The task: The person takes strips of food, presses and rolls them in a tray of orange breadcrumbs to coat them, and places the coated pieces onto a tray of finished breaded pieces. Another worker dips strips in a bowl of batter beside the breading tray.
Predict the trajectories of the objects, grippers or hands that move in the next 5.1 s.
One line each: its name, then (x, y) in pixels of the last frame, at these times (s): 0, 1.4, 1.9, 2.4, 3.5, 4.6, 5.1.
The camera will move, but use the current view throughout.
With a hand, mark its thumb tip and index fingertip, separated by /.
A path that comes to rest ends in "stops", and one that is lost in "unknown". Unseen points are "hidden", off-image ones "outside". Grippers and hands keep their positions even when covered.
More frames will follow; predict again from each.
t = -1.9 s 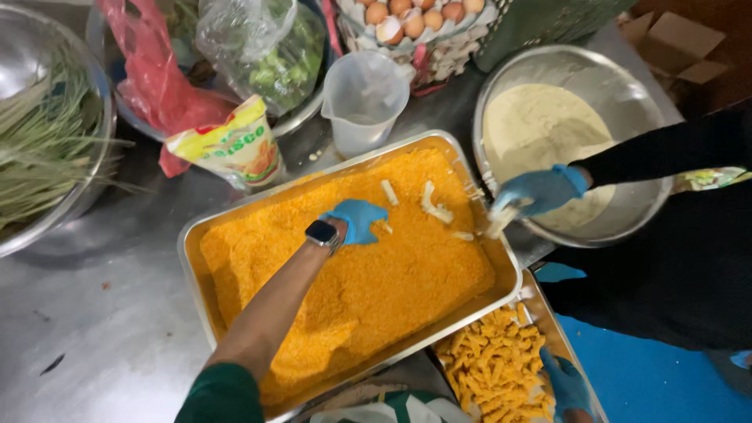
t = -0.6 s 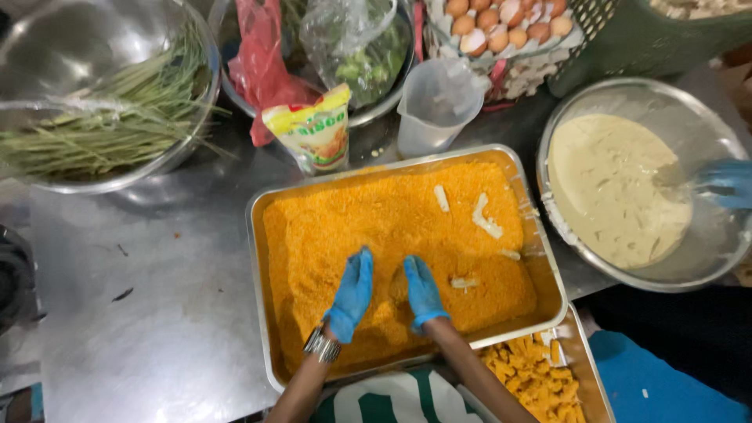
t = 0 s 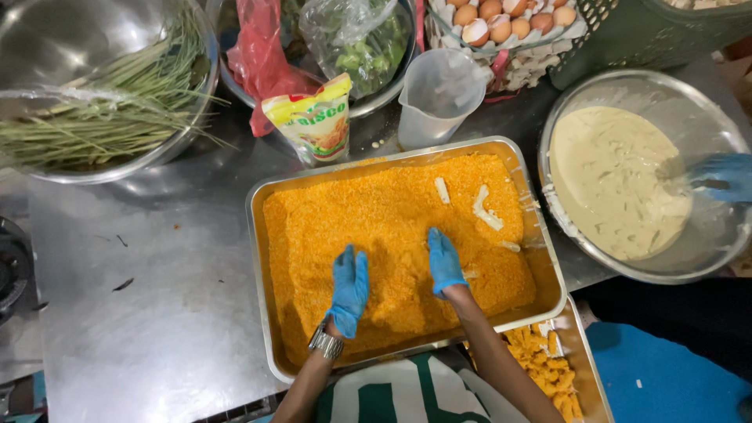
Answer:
battered food strip: hidden (482, 305) (577, 337) hidden hidden hidden hidden
left hand: (363, 261)/(350, 246) (398, 214)/(372, 189) (440, 242)/(428, 229) (392, 241)/(380, 220) (346, 263)/(355, 239) (437, 179)/(416, 163) (410, 194)/(406, 182)
right hand: (435, 233)/(434, 228) (495, 295)/(482, 291) (573, 322)/(578, 321) (467, 233)/(470, 242) (401, 247)/(401, 244) (549, 359)/(546, 362) (456, 189)/(471, 180)

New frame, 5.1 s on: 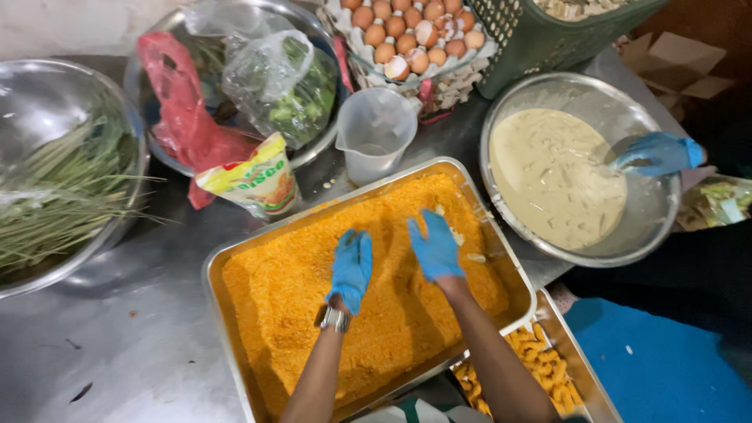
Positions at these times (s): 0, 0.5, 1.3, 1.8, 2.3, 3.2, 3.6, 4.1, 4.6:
battered food strip: (441, 214) (441, 214) (441, 214) hidden hidden hidden (369, 288) (483, 311) hidden
left hand: (370, 240)/(364, 228) (304, 270)/(320, 259) (335, 274)/(314, 275) (433, 215)/(429, 206) (379, 274)/(367, 253) (317, 285)/(305, 265) (346, 279)/(338, 265) (380, 259)/(357, 247) (412, 243)/(393, 223)
right hand: (412, 227)/(425, 214) (366, 233)/(372, 235) (439, 295)/(432, 293) (541, 371)/(533, 374) (453, 226)/(465, 219) (367, 281)/(367, 281) (366, 292)/(363, 283) (483, 317)/(472, 308) (533, 391)/(539, 392)

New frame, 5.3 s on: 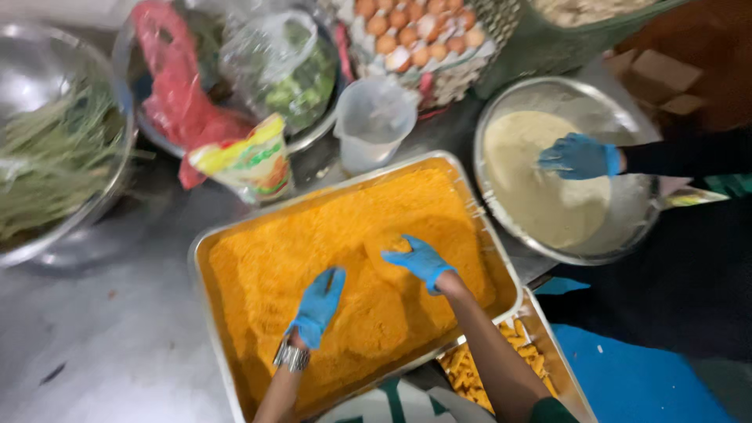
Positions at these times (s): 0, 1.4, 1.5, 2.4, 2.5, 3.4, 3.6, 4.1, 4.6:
breaded food strip: hidden hidden hidden hidden hidden (434, 295) (480, 324) hidden hidden
left hand: (343, 274)/(342, 267) (393, 267)/(360, 250) (422, 257)/(391, 237) (373, 347)/(367, 301) (376, 354)/(368, 304) (429, 213)/(421, 193) (436, 220)/(425, 219) (393, 231)/(399, 225) (349, 271)/(351, 257)
right hand: (387, 254)/(405, 235) (520, 353)/(517, 350) (523, 368)/(521, 368) (426, 259)/(446, 247) (426, 262)/(421, 260) (438, 294)/(431, 290) (503, 311)/(481, 303) (518, 366)/(520, 366) (459, 297)/(460, 285)

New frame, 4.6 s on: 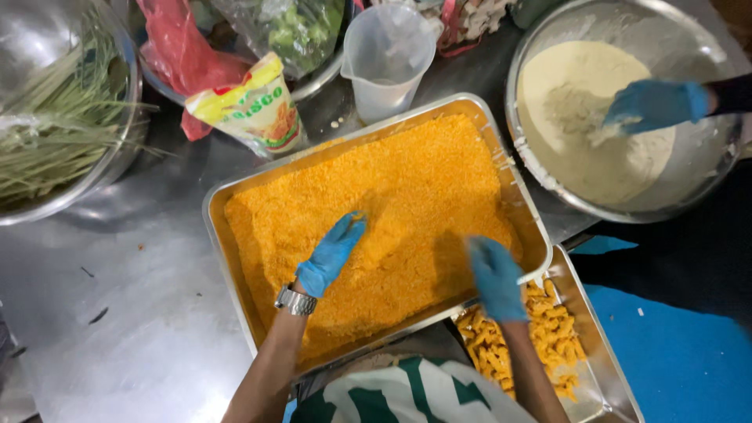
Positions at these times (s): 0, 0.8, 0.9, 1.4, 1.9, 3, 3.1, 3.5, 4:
breaded food strip: (357, 217) (424, 242) (434, 247) hidden hidden hidden hidden hidden hidden
left hand: (361, 228)/(363, 213) (300, 268)/(286, 261) (319, 275)/(302, 256) (405, 250)/(375, 221) (384, 281)/(391, 254) (355, 221)/(357, 205) (343, 219)/(344, 199) (309, 249)/(287, 212) (305, 253)/(281, 217)
right hand: (477, 256)/(480, 243) (422, 248)/(412, 238) (429, 253)/(432, 238) (532, 351)/(532, 347) (408, 294)/(426, 268) (402, 202)/(402, 199) (409, 197)/(426, 197) (344, 252)/(334, 230) (406, 214)/(412, 191)

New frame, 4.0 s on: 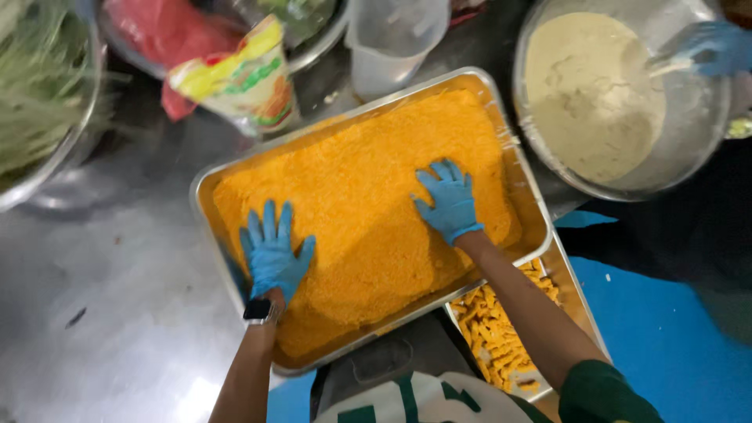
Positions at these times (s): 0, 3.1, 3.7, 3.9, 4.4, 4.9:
left hand: (313, 240)/(287, 203) (420, 279)/(412, 256) (507, 321)/(505, 299) (507, 320)/(504, 301) (507, 322)/(503, 307) (528, 350)/(530, 323)
right hand: (415, 197)/(420, 173) (507, 333)/(516, 324) (558, 347)/(569, 352) (533, 334)/(541, 332) (524, 328)/(533, 328) (508, 344)/(523, 333)

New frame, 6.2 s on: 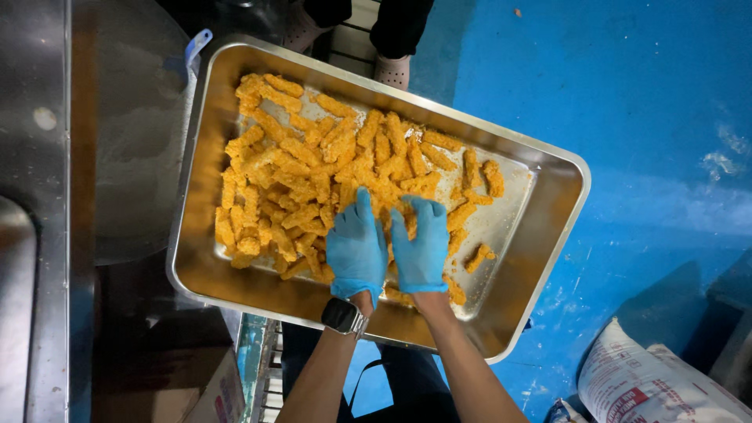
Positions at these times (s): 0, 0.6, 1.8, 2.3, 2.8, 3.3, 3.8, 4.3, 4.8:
thick breaded food strip: hidden hidden hidden hidden (348, 239) (357, 254) (468, 287) hidden hidden
small breaded food piece: hidden hidden hidden hidden (406, 233) (473, 255) (517, 273) hidden hidden
left hand: (378, 224)/(358, 190) (348, 246)/(329, 221) (365, 202)/(336, 179) (349, 214)/(324, 192) (321, 238)/(348, 218) (352, 256)/(369, 239) (473, 299)/(463, 273) (424, 314)/(413, 284) (395, 270)/(380, 241)
right hand: (398, 217)/(411, 203) (361, 233)/(384, 217) (387, 200)/(399, 173) (376, 192)/(385, 173) (400, 239)/(391, 227) (489, 236)/(471, 229) (527, 284)/(516, 268) (427, 252)/(431, 222) (418, 252)/(416, 234)

